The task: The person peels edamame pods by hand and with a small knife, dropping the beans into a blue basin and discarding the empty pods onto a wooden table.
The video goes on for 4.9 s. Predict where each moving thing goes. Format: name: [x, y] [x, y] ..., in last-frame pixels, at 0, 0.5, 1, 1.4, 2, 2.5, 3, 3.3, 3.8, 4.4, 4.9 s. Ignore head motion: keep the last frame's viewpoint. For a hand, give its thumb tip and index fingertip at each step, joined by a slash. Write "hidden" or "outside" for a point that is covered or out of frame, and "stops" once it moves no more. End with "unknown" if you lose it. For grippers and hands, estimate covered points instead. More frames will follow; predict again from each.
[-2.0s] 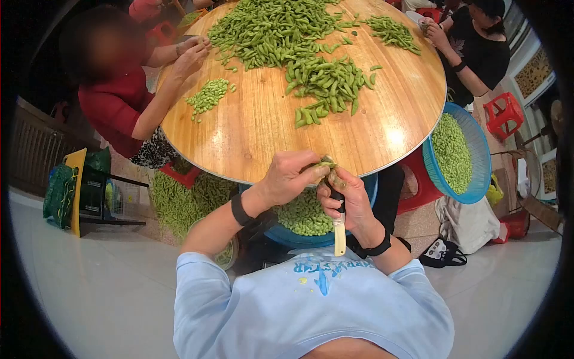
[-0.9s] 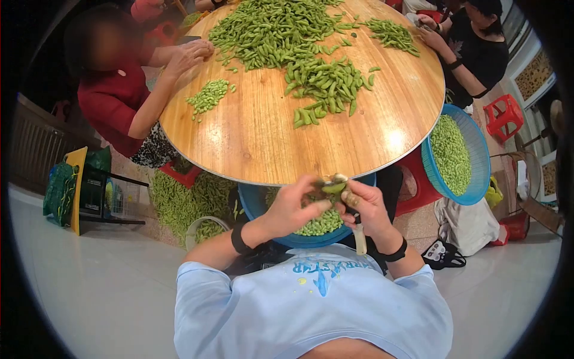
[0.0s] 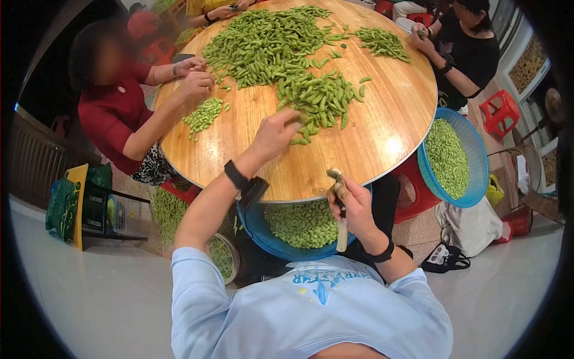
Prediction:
small knife with cream handle: [342, 218] [334, 215] [333, 216] [338, 223] [331, 232] [328, 221] [328, 225] [328, 226] [329, 205] [335, 232] [323, 240]
green edamame pod: [300, 128] [318, 170] [314, 179] [320, 181] [315, 181] [314, 180] [311, 198] [317, 200] [311, 204] [317, 207] [275, 228]
left hand: [297, 125]/[300, 117] [312, 174]/[314, 175] [306, 175]/[314, 173] [311, 191]/[312, 181] [310, 192]/[309, 187] [306, 179]/[307, 189] [307, 210]/[303, 204] [311, 210]/[311, 213] [308, 211]/[312, 215] [306, 222]/[312, 208] [273, 233]/[269, 227]
right hand: [340, 186]/[329, 174] [329, 183]/[317, 165] [324, 190]/[314, 173] [331, 186]/[319, 174] [325, 193]/[314, 191] [322, 192]/[316, 179] [315, 202]/[314, 204] [322, 207]/[319, 208] [314, 207]/[319, 200] [318, 210]/[317, 215] [304, 215]/[303, 219]

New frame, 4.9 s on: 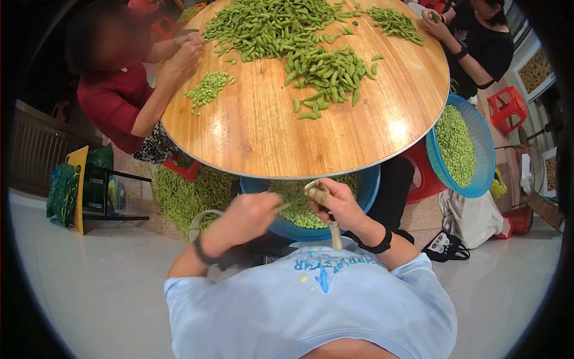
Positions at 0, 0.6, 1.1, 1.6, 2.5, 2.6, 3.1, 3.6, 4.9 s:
small knife with cream handle: [332, 221] [337, 220] [339, 202] [343, 205] [344, 210] [342, 211] [341, 181] [340, 186] [339, 221]
green edamame pod: [296, 105] [296, 106] [325, 158] [324, 162] [317, 171] [316, 171] [322, 170] [320, 182] hidden
left hand: [279, 211]/[275, 205] [293, 103]/[300, 95] [318, 159]/[322, 159] [316, 161]/[321, 160] [312, 178]/[310, 172] [315, 179]/[312, 175] [315, 180]/[315, 176] [313, 189]/[309, 188] [277, 167]/[275, 166]
right hand: [313, 193]/[311, 198] [331, 191]/[317, 192] [336, 171]/[325, 151] [338, 174]/[323, 155] [332, 175]/[318, 167] [330, 177]/[316, 167] [329, 177]/[333, 159] [329, 187]/[329, 172] [318, 201]/[314, 205]

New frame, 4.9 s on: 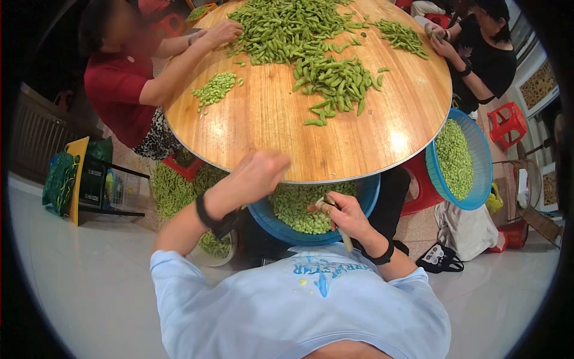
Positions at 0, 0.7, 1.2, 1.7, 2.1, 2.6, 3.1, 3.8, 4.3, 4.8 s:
small knife with cream handle: [340, 226] [342, 210] [338, 211] [344, 213] [342, 216] [345, 188] [336, 188] [332, 198] [373, 208] [416, 200]
green edamame pod: [313, 122] [330, 167] [325, 170] [323, 174] [329, 177] [324, 179] [321, 182] [267, 196] hidden hidden
left hand: [282, 170]/[281, 169] [323, 167]/[325, 169] [319, 170]/[323, 171] [322, 182]/[321, 170] [321, 185]/[322, 180] [317, 184]/[324, 174] [307, 187]/[316, 172] [259, 210]/[255, 207] [279, 194]/[282, 190] [298, 196]/[299, 198]
right hand: [321, 206]/[316, 210] [342, 177]/[333, 158] [336, 182]/[326, 163] [338, 180]/[326, 166] [336, 184]/[323, 171] [335, 184]/[338, 169] [327, 189]/[328, 181] [319, 202]/[323, 195] [369, 190]/[362, 180] [413, 202]/[410, 192]

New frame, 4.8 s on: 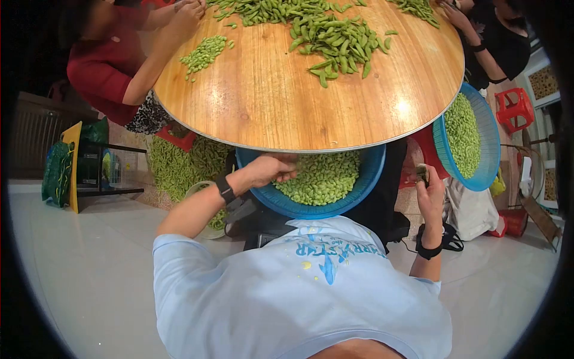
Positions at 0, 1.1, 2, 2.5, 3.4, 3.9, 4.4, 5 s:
small knife with cream handle: [424, 177] [361, 187] [344, 178] [343, 187] [345, 149] [331, 173] [331, 173] [355, 186]
green edamame pod: hidden [310, 55] [328, 126] [324, 130] [327, 148] [322, 169] [296, 180] hidden
left hand: [296, 166]/[297, 167] [308, 62]/[306, 57] [312, 125]/[319, 124] [312, 142]/[316, 127] [318, 159]/[318, 155] [318, 167]/[322, 166] [287, 191]/[293, 180] [326, 76]/[319, 73]
right hand: [421, 179]/[418, 167] [362, 155]/[348, 139] [336, 141]/[324, 128] [335, 143]/[326, 138] [333, 150]/[335, 136] [329, 174]/[328, 162] [323, 176]/[323, 162] [348, 159]/[338, 148]

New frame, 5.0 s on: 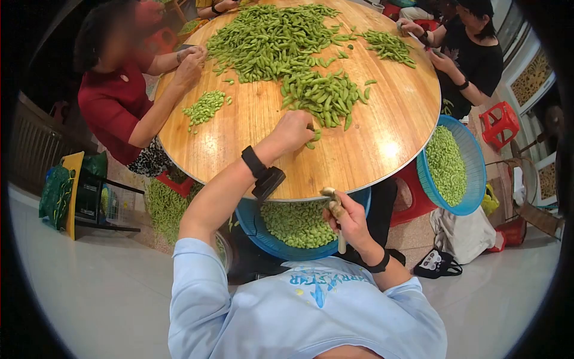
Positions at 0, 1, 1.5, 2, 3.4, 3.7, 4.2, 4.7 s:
small knife with cream handle: [340, 226] [331, 218] [337, 199] [327, 213] [331, 222] [334, 231] [329, 229] [326, 199]
green edamame pod: [317, 136] [321, 176] [321, 189] hidden hidden hidden hidden hidden
green edamame pod: hidden [301, 138] [301, 138] [301, 138] [320, 179] [318, 189] [314, 185] [314, 190]
left hand: [312, 132]/[306, 128] [314, 177]/[319, 170] [315, 185]/[320, 187] [269, 209]/[270, 203] [312, 184]/[313, 180] [308, 188]/[311, 188] [308, 186]/[308, 187] [307, 198]/[309, 193]
right hand: [332, 204]/[323, 195] [329, 190]/[323, 169] [324, 199]/[322, 184] [315, 215]/[316, 206] [329, 191]/[317, 178] [333, 194]/[319, 189] [327, 192]/[318, 188] [318, 195]/[324, 176]

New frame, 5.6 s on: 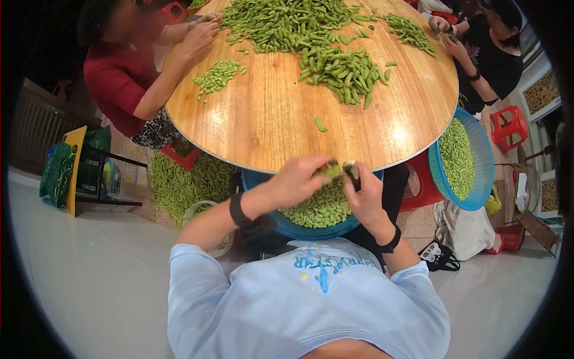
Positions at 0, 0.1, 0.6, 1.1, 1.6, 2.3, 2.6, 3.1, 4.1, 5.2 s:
small knife with cream handle: [354, 180] [353, 186] [362, 186] [373, 172] [374, 173] [374, 171] [374, 172] [352, 181] [343, 196] [342, 202]
green edamame pod: [320, 124] [326, 136] hidden hidden hidden hidden hidden hidden hidden hidden
green edamame pod: [331, 170] [328, 138] [279, 179] hidden hidden hidden hidden hidden hidden hidden
bunch of edamame pods: [342, 73] [342, 73] [342, 73] [342, 73] [342, 73] [354, 72] [351, 86] [343, 85] stops
green edamame pod: hidden hidden hidden hidden hidden hidden hidden [343, 128] [332, 148] [329, 157]
left hand: [327, 177]/[331, 164] [324, 141]/[329, 133] [272, 180]/[278, 173] [302, 186]/[299, 188] [270, 205]/[267, 206] [344, 55]/[344, 54] [332, 85]/[332, 79] [337, 129]/[337, 132] [322, 150]/[326, 149] [321, 155]/[321, 158]
right hand: [343, 180]/[346, 169] [341, 185]/[345, 176] [349, 183]/[350, 175] [376, 139]/[371, 135] [374, 141]/[370, 136] [370, 146]/[368, 139] [373, 144]/[369, 137] [354, 143]/[342, 129] [342, 162]/[330, 146] [342, 168]/[330, 162]

